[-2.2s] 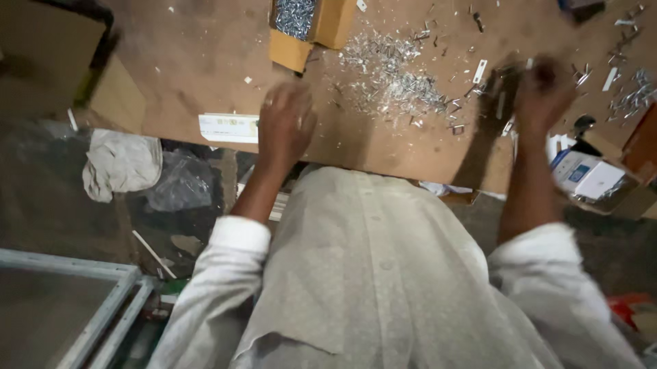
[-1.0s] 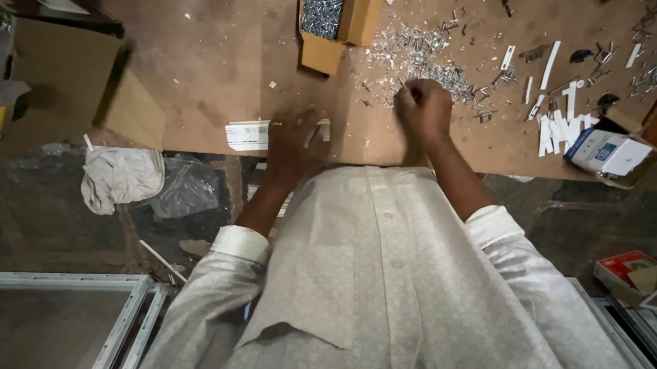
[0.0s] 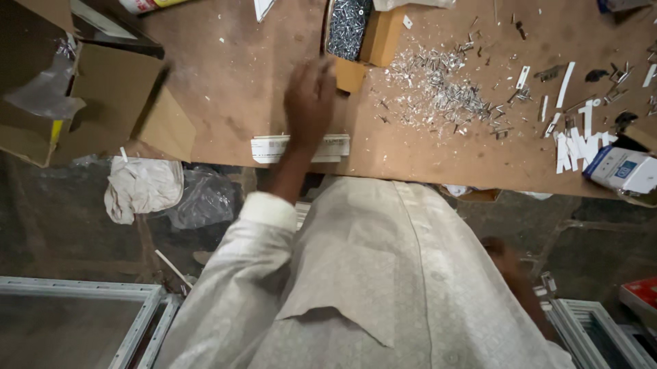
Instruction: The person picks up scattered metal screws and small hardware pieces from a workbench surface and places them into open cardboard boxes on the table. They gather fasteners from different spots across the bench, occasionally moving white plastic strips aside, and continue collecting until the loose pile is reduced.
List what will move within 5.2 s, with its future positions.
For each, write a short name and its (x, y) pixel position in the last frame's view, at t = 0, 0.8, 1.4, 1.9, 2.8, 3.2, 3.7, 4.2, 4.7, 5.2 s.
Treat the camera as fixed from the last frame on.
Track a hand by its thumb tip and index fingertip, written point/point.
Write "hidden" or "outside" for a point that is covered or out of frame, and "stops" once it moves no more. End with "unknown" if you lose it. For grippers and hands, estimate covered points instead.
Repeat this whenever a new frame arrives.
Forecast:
open brown cardboard box of screws: (357, 33) (325, 33) (303, 66) (311, 61) stops
left hand: (331, 74)/(329, 61) (290, 43)/(294, 41) (280, 78)/(268, 55) (292, 75)/(281, 54) (412, 149)/(413, 139) (375, 200)/(369, 191) (316, 200)/(311, 193) (297, 208)/(296, 198) (284, 215)/(282, 210) (295, 216)/(289, 210)
right hand: (471, 239)/(474, 233) (454, 205)/(451, 201) (454, 204)/(453, 201) (458, 210)/(456, 212) (479, 166)/(479, 162) (514, 43)/(515, 38) (527, 9)/(531, 10) (330, 70)/(330, 58) (490, 46)/(490, 39) (474, 45)/(475, 44)

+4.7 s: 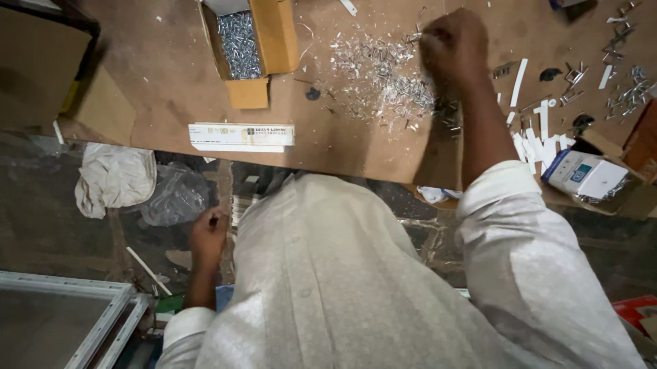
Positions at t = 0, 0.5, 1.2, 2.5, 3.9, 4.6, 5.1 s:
left hand: (224, 214)/(223, 209) (237, 215)/(232, 210) (233, 212)/(229, 207) (237, 221)/(233, 219) (235, 233)/(229, 224) (232, 233)/(227, 224) (232, 224)/(230, 215)
right hand: (430, 41)/(430, 35) (413, 40)/(415, 38) (411, 53)/(414, 46) (435, 70)/(438, 63) (403, 32)/(402, 42) (415, 26)/(406, 36) (383, 43)/(389, 46)

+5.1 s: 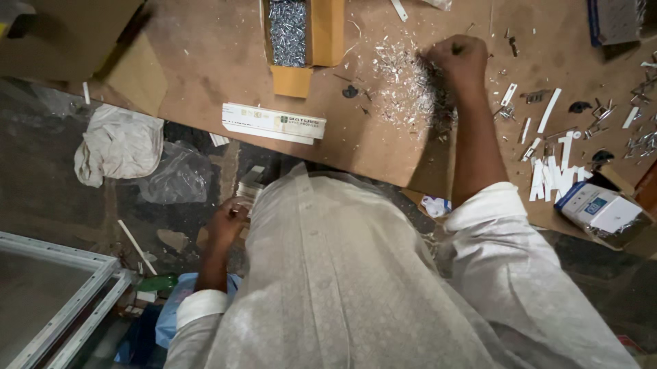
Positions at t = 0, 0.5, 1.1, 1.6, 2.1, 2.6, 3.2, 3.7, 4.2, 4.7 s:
left hand: (246, 208)/(244, 199) (254, 198)/(253, 191) (275, 180)/(273, 175) (389, 134)/(390, 123) (348, 153)/(348, 145) (343, 96)/(344, 96) (355, 71)/(358, 73) (382, 47)/(381, 50) (377, 51)/(378, 51) (378, 67)/(378, 60)
right hand: (429, 51)/(435, 55) (421, 51)/(423, 54) (453, 78)/(439, 84) (421, 142)/(409, 139) (378, 111)/(365, 108) (407, 139)/(398, 137) (410, 200)/(408, 196) (417, 202)/(415, 200) (414, 202)/(412, 199) (411, 195)/(409, 193)

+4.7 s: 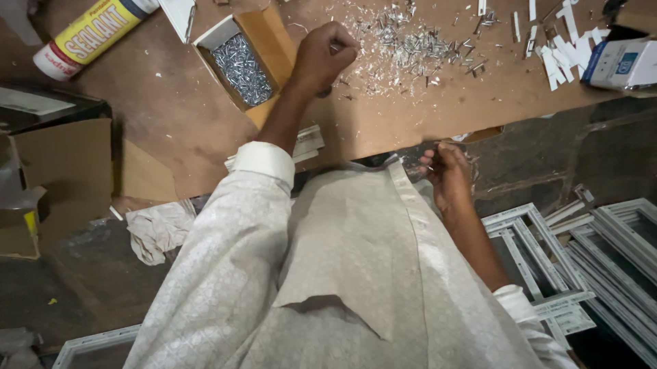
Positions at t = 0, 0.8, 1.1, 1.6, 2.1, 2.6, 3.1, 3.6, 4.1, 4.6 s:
left hand: (354, 49)/(351, 42) (280, 94)/(285, 98) (351, 98)/(347, 95) (382, 70)/(377, 70) (332, 76)/(328, 70) (311, 117)/(321, 113) (268, 80)/(271, 82) (267, 102)/(258, 89) (376, 152)/(371, 142) (443, 84)/(441, 83)
right hand: (442, 146)/(439, 145) (385, 80)/(382, 72) (386, 78)/(384, 70) (403, 93)/(401, 100) (370, 90)/(373, 86) (395, 89)/(391, 89) (364, 145)/(365, 133) (436, 102)/(439, 94) (441, 74)/(443, 72) (511, 85)/(506, 98)

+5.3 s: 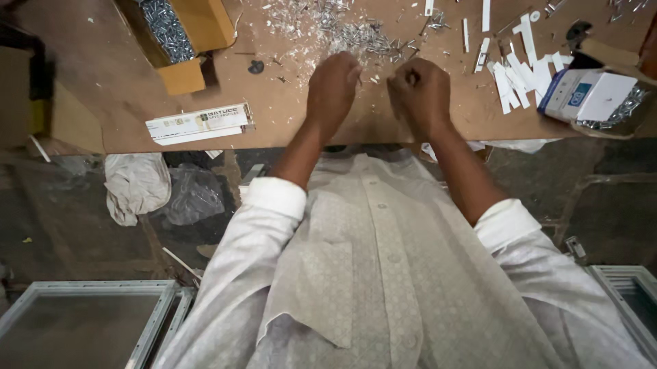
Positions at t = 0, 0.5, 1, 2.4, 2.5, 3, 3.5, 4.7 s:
left hand: (358, 68)/(354, 66) (344, 90)/(338, 87) (318, 128)/(317, 120) (339, 109)/(349, 109) (339, 111)/(345, 110) (330, 95)/(332, 86) (338, 24)/(343, 12) outside
right hand: (394, 80)/(402, 79) (388, 94)/(391, 104) (417, 68)/(420, 62) (365, 114)/(367, 107) (381, 99)/(391, 92) (424, 62)/(427, 60) (449, 48)/(450, 48) (442, 67)/(448, 61)

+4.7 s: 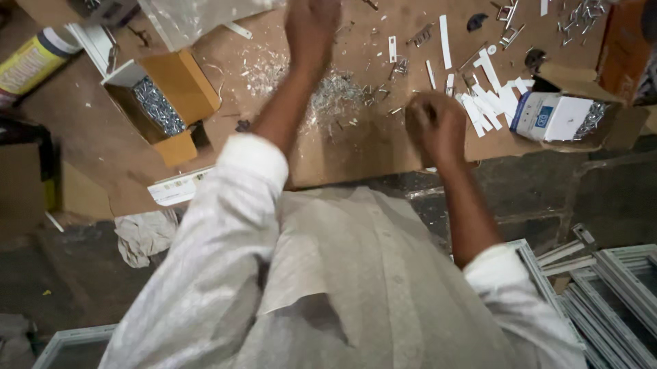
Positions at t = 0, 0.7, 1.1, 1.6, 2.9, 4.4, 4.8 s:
handful of metal screws: hidden hidden hidden hidden (435, 105) hidden (293, 168)
left hand: (344, 18)/(339, 6) (364, 105)/(365, 97) (397, 60)/(400, 60) (398, 83)/(399, 73) (391, 109)/(389, 100) (326, 109)/(337, 115) (282, 147)/(291, 153)
right hand: (414, 107)/(419, 100) (426, 83)/(428, 84) (421, 97)/(423, 99) (427, 77)/(427, 78) (444, 98)/(431, 101) (350, 151)/(357, 128) (430, 58)/(436, 57)

